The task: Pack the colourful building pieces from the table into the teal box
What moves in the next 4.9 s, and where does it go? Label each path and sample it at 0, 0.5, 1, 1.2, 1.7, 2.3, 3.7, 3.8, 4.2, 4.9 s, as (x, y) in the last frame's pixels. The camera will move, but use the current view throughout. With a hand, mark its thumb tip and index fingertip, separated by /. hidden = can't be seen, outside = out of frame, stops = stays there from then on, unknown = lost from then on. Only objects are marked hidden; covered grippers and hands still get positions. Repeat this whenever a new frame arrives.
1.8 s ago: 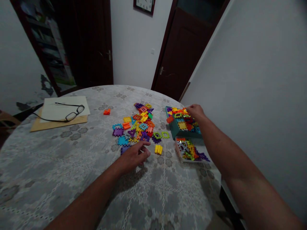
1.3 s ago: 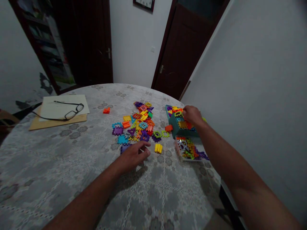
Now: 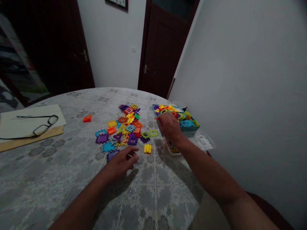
orange connector block: (158, 119) (182, 119) (182, 121) (182, 121) (182, 121) (182, 121) hidden hidden hidden hidden
yellow connector block: (148, 149) (148, 149) (148, 149) (148, 149) (146, 149) (148, 147) (161, 102) (164, 100) hidden hidden
purple square tile: (112, 155) (112, 155) (112, 155) (112, 155) (112, 155) (117, 156) (115, 148) (114, 148) (115, 148) (103, 145)
left hand: (140, 156)/(140, 153) (140, 156)/(139, 152) (117, 142)/(119, 140) (101, 140)/(102, 137) (105, 143)/(107, 139) (120, 161)/(119, 153) (119, 148)/(119, 146) (119, 148)/(119, 146) (119, 147)/(119, 146) (107, 140)/(107, 136)
right hand: (160, 120)/(159, 121) (183, 125)/(182, 125) (175, 131)/(172, 130) (153, 143)/(148, 137) (147, 151)/(145, 144) (149, 150)/(145, 145) (163, 104)/(161, 100) (166, 101)/(164, 99) (162, 103)/(160, 102) (136, 147)/(134, 138)

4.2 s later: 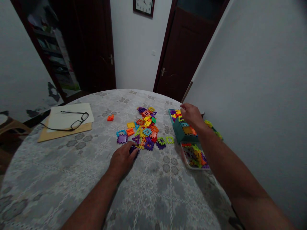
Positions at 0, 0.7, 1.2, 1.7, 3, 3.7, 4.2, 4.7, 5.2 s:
purple square tile: (134, 149) (124, 146) (132, 144) (145, 153) (142, 152) (144, 152) (145, 152) (144, 155) hidden
purple gear piece: (149, 144) (150, 145) (150, 149) (145, 150) (142, 150) hidden hidden hidden hidden
lime green gear frame: (161, 142) hidden hidden hidden (159, 141) (143, 155) (139, 152) (140, 154) (141, 156)
dark purple square tile: (161, 146) (161, 146) (161, 146) (161, 146) (161, 146) (161, 146) (161, 146) (164, 148) (152, 148)
left hand: (137, 149)/(137, 147) (127, 141)/(127, 136) (134, 150)/(134, 138) (143, 153)/(144, 144) (142, 152)/(142, 143) (147, 155)/(148, 147) (142, 152)/(142, 145) (140, 154)/(141, 145) (143, 154)/(142, 146)
right hand: (183, 109)/(180, 107) (152, 151)/(150, 142) (151, 153)/(149, 148) (147, 158)/(146, 145) (158, 147)/(157, 144) (148, 161)/(140, 149) (164, 150)/(162, 135) (167, 152)/(168, 147) (155, 155)/(152, 144)

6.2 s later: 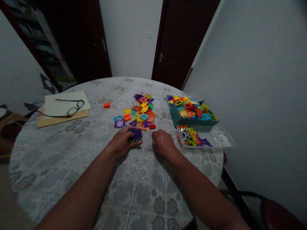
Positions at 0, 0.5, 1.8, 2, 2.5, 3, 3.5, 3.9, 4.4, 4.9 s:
dark purple square tile: (136, 135) (138, 135) (150, 131) (154, 130) (210, 100) (213, 104) (215, 107) (216, 109) hidden hidden
lime green square frame: (161, 131) (154, 137) (146, 133) (149, 132) (208, 100) (209, 104) (210, 107) (211, 109) (208, 111) (208, 111)
left hand: (135, 136)/(136, 128) (136, 135)/(137, 129) (146, 138)/(144, 122) (150, 137)/(146, 122) (147, 135)/(145, 132) (146, 135)/(145, 133) (145, 135)/(145, 134) (146, 135)/(146, 134) (145, 136)/(147, 135) (111, 123)/(111, 119)
right hand: (155, 139)/(154, 137) (156, 141)/(154, 136) (144, 133)/(144, 127) (148, 130)/(148, 127) (205, 99)/(205, 101) (208, 108)/(211, 107) (211, 108)/(213, 108) (211, 110)/(216, 108) (166, 136)/(164, 128) (151, 139)/(149, 132)

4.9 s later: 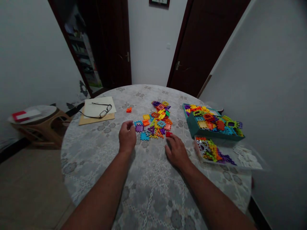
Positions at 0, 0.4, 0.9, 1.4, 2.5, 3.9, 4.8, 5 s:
purple square tile: (139, 128) (139, 128) (139, 128) (139, 128) (139, 128) (139, 128) (139, 128) (145, 132)
left hand: (133, 127)/(133, 123) (139, 131)/(139, 124) (143, 135)/(143, 132) stops

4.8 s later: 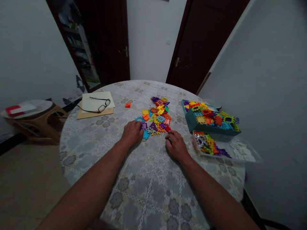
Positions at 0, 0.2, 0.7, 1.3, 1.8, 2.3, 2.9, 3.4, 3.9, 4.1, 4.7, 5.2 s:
red connector block: (168, 129) (168, 129) (170, 129) (168, 130) (168, 132) (188, 109) hidden hidden hidden hidden hidden hidden
left hand: (142, 130)/(142, 126) (142, 130)/(142, 125) (145, 132)/(148, 123) (145, 132)/(148, 130) (146, 132)/(148, 131) (146, 131)/(148, 131) (146, 129)/(146, 126) (147, 130)/(147, 124) (144, 127)/(145, 124) (146, 127)/(146, 125) (148, 128)/(149, 127) (151, 133)/(152, 131)
right hand: (168, 141)/(165, 139) (168, 141)/(165, 138) (169, 138)/(167, 132) (169, 137)/(167, 135) (169, 138)/(167, 136) (188, 114)/(186, 111) (200, 99)/(197, 98) (152, 135)/(152, 131) (158, 133)/(154, 131) (157, 133)/(154, 131) (156, 133)/(152, 131) (155, 132)/(152, 132)

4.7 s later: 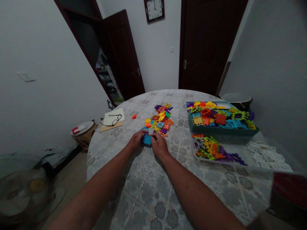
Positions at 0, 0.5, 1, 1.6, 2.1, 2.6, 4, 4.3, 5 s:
blue square tile: (147, 139) (148, 139) (141, 133) (142, 135) (144, 134) (144, 135) hidden hidden hidden
orange tile with blue gear: (160, 125) (160, 125) (160, 125) (163, 125) (158, 130) (153, 132) (142, 138) (144, 135) (148, 134)
left hand: (145, 135)/(148, 134) (147, 139)/(149, 137) (139, 134)/(139, 128) (139, 137)/(141, 131) (142, 138)/(143, 129) (142, 137)/(143, 130) (142, 134)/(146, 133) (143, 134)/(146, 130) (148, 136)/(148, 130)
right hand: (152, 138)/(150, 137) (151, 138)/(150, 138) (155, 138)/(153, 136) (165, 132)/(161, 126) (162, 133)/(160, 131) (158, 133)/(155, 131) (142, 144)/(141, 142) (146, 137)/(145, 128) (147, 138)/(146, 131)

